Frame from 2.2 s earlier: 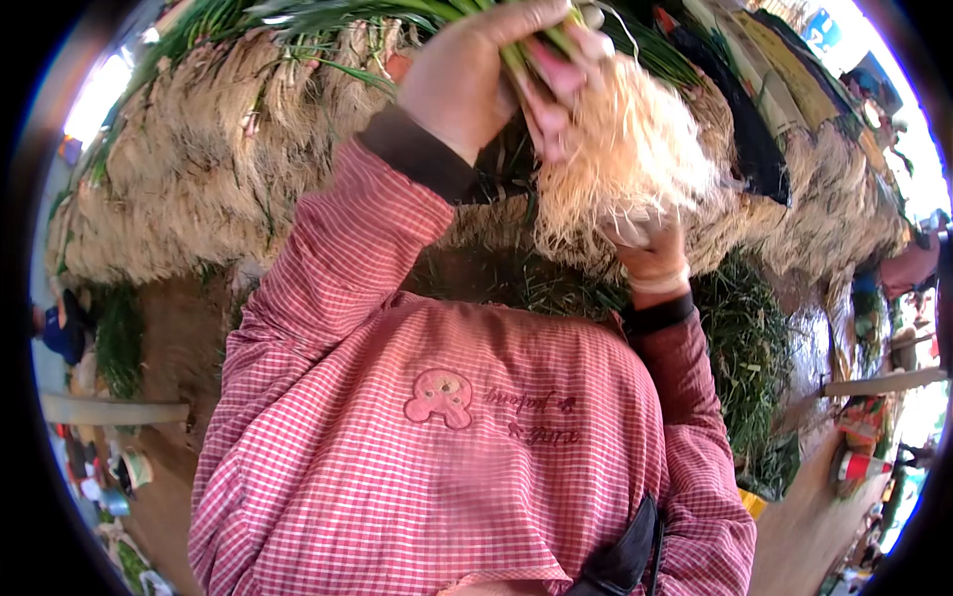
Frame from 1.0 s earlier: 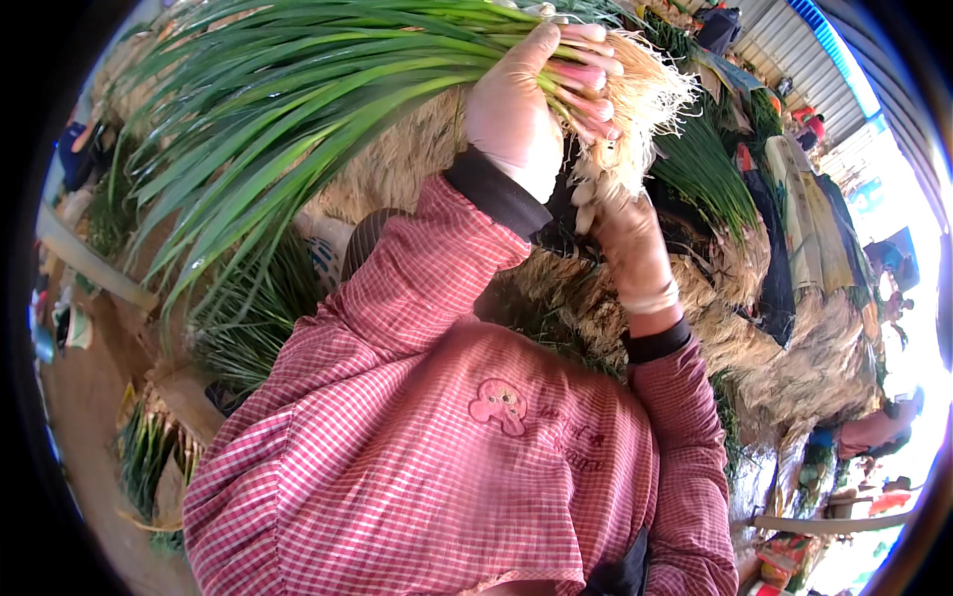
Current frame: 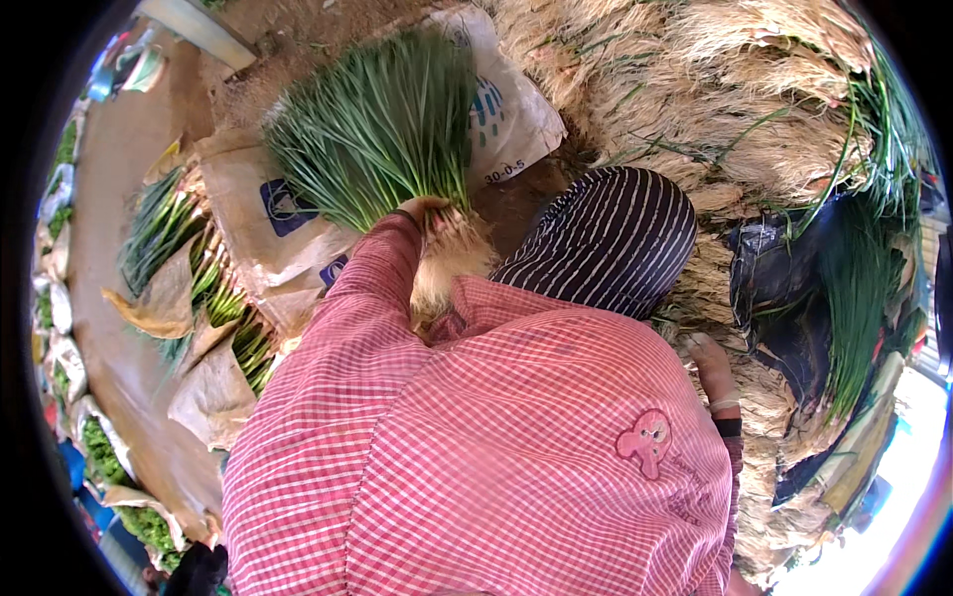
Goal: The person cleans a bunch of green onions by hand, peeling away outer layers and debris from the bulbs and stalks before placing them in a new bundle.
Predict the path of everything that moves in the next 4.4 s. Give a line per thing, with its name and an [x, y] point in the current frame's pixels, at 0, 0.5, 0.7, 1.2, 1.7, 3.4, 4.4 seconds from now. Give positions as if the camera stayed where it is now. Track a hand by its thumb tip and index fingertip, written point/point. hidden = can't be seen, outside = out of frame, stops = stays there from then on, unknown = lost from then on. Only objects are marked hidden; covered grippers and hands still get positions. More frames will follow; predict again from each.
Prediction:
large bunch of cleaned green onions: [410, 171] [411, 163] [452, 149] [452, 149] [452, 149] hidden hidden
small bunch of green onions: hidden hidden hidden hidden hidden [775, 307] [807, 296]
left hand: [443, 194]/[453, 202] [432, 192]/[401, 191] [426, 211]/[405, 185] [428, 190]/[430, 183] [514, 97]/[523, 86] [740, 330]/[734, 341] [803, 317]/[800, 319]
right hand: [689, 345]/[686, 338] [666, 352]/[670, 347] [662, 360]/[666, 357] [699, 361]/[701, 341] [813, 372]/[818, 361] [762, 312]/[756, 302] [808, 410]/[813, 412]

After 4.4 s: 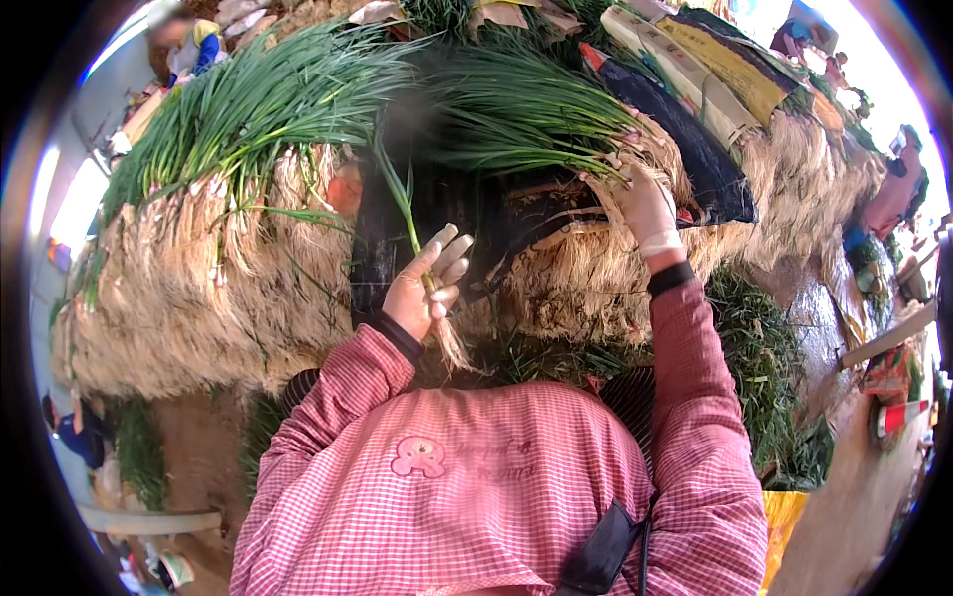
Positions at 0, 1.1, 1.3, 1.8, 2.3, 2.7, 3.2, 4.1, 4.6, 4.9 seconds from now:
small bunch of green onions: [414, 238] [431, 302] [430, 299] [433, 311] [437, 315] [437, 308] [410, 292] [452, 275] [449, 278] [407, 266]
left hand: [431, 246]/[453, 234] [431, 324]/[442, 333] [436, 326]/[453, 333] [448, 364]/[465, 363] [438, 373]/[449, 372] [432, 332]/[465, 339] [430, 341]/[433, 336] [472, 292]/[478, 289] [473, 296]/[471, 295] [423, 277]/[430, 272]
right hand: [612, 184]/[622, 170] [503, 276]/[501, 296] [529, 343]/[532, 332] [452, 335]/[457, 327] [452, 340]/[456, 328] [455, 320]/[455, 305] [546, 334]/[545, 338] [507, 323]/[500, 300] [480, 325]/[482, 325] [563, 337]/[557, 352]

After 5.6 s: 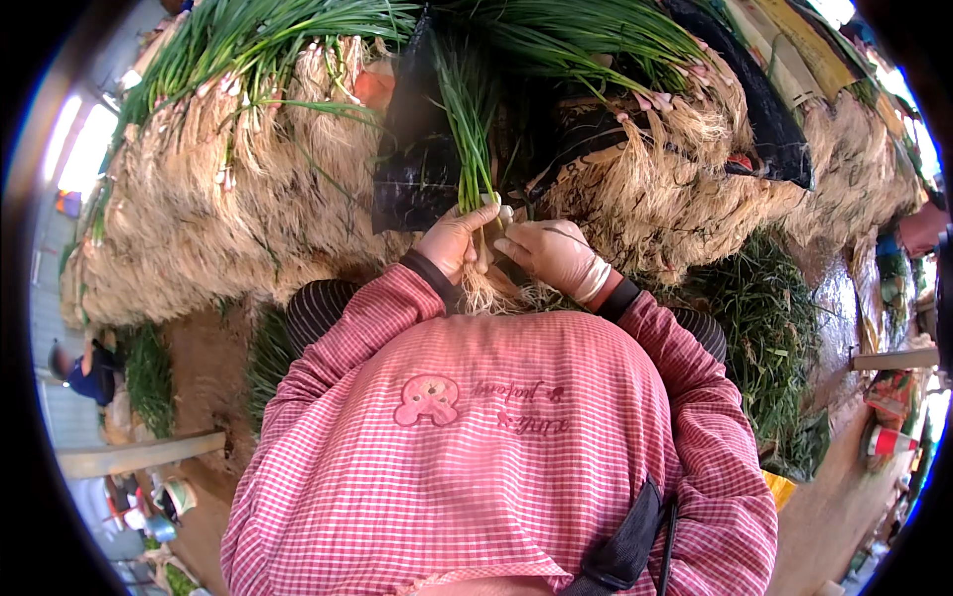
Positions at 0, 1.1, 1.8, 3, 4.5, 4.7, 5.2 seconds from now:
small bunch of green onions: [475, 186] [482, 197] [465, 182] [384, 164] [403, 186] [439, 195] [349, 168]
left hand: [492, 204]/[504, 212] [490, 228]/[509, 209] [486, 205]/[502, 210] [409, 169]/[432, 157] [430, 223]/[442, 218] [457, 225]/[465, 232] [325, 214]/[340, 209]
right hand: [504, 247]/[516, 245] [583, 165]/[593, 163] [506, 254]/[516, 245] [582, 156]/[578, 164] [477, 165]/[474, 173] [462, 211]/[466, 212] [611, 236]/[611, 237]

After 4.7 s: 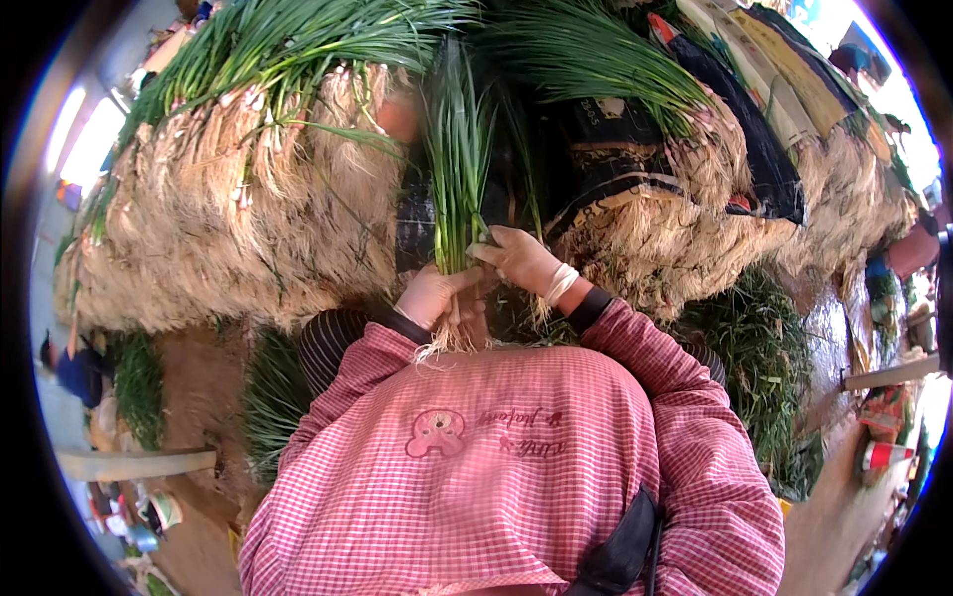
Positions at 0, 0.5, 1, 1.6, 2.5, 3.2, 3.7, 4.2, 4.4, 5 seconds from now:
small bunch of green onions: [456, 231] [379, 200] [424, 210] [479, 237] [497, 187] [498, 185] [503, 193] [472, 201] [452, 194] [455, 210]
loose heap of unpeeled green onions: [633, 67] [633, 67] [633, 67] [633, 67] [633, 67] [633, 67] [633, 67] [633, 67] [642, 73] [640, 88]
left hand: [473, 261]/[480, 268] [353, 245]/[368, 241] [435, 238]/[448, 218] [488, 269]/[507, 276] [509, 184]/[534, 171] [529, 204]/[541, 202] [530, 212]/[542, 213] [488, 218]/[506, 224] [458, 206]/[482, 192] [433, 216]/[497, 208]
right hand: [477, 247]/[479, 249] [614, 273]/[614, 274] [524, 264]/[526, 264] [510, 245]/[494, 250] [576, 234]/[536, 225] [579, 278]/[575, 267] [572, 283]/[572, 274] [640, 244]/[637, 220] [722, 131]/[720, 107] [685, 197]/[666, 163]

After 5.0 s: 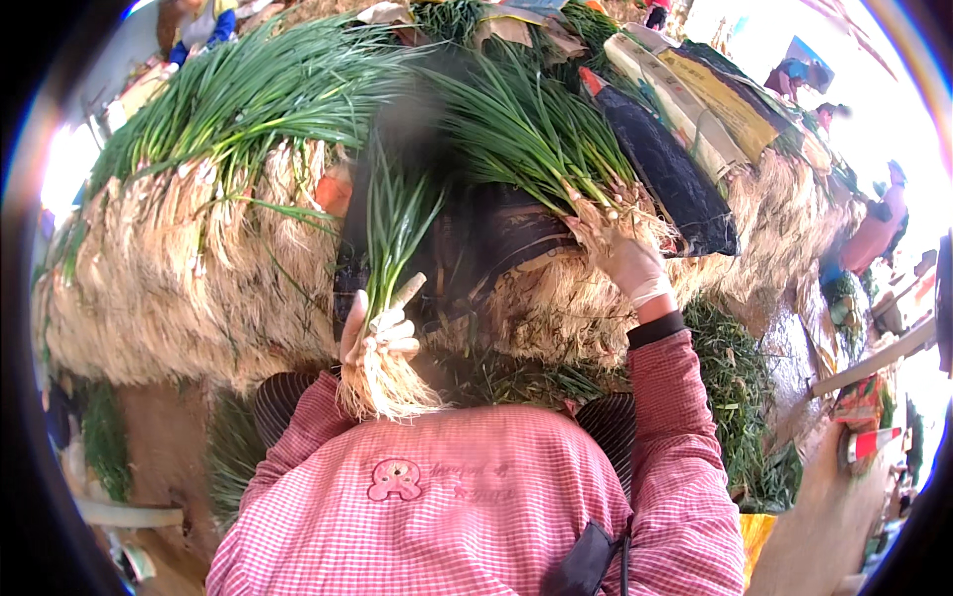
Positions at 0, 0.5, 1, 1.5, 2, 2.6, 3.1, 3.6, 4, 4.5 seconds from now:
small bunch of green onions: [383, 283] [401, 258] [431, 285] [424, 298] [418, 286] [416, 307] [405, 312] [403, 313] [418, 308] [424, 306]
left hand: [362, 290]/[421, 280] [426, 278]/[436, 243] [448, 307]/[460, 325] [440, 326]/[458, 324] [440, 301]/[453, 311] [432, 336]/[443, 347] [418, 340]/[434, 341] [422, 339]/[433, 346] [434, 354]/[441, 361] [442, 366]/[440, 376]
right hand: [611, 249]/[591, 218] [536, 232]/[544, 227] [462, 325]/[466, 311] [510, 294]/[518, 289] [491, 305]/[508, 299] [448, 347]/[446, 338] [525, 316]/[522, 301] [436, 372]/[440, 369] [446, 360]/[448, 345] [424, 297]/[434, 287]

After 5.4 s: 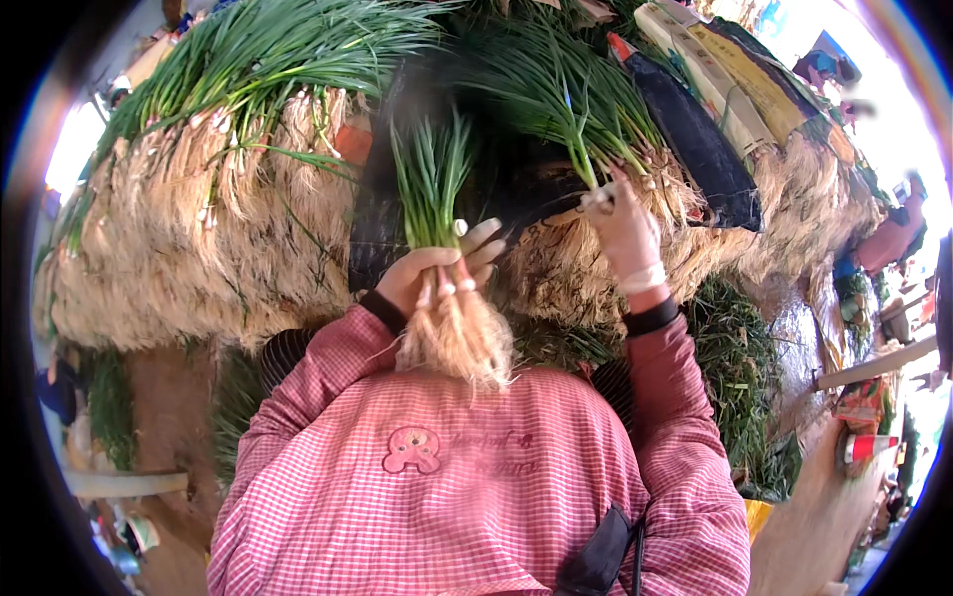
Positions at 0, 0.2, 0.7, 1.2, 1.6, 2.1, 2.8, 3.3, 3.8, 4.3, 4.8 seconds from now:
small bunch of green onions: [432, 231] [467, 234] [463, 252] [464, 256] [470, 254] [442, 247] [433, 242] [456, 256] [452, 257] [427, 238] [425, 232]
left hand: [453, 254]/[475, 225] [491, 246]/[506, 261] [483, 287]/[498, 301] [483, 289]/[497, 299] [492, 309]/[495, 320] [458, 269]/[472, 275] [452, 252]/[471, 242] [475, 278]/[496, 282] [464, 292]/[483, 290] [448, 277]/[468, 264] [438, 253]/[461, 239]
right hand: [584, 202]/[600, 205] [514, 290]/[511, 268] [487, 246]/[483, 252] [535, 262]/[538, 259] [506, 220]/[505, 228] [554, 252]/[548, 269] [571, 239]/[572, 235] [513, 259]/[508, 258] [501, 337]/[492, 330] [535, 251]/[536, 244] [567, 214]/[572, 216]

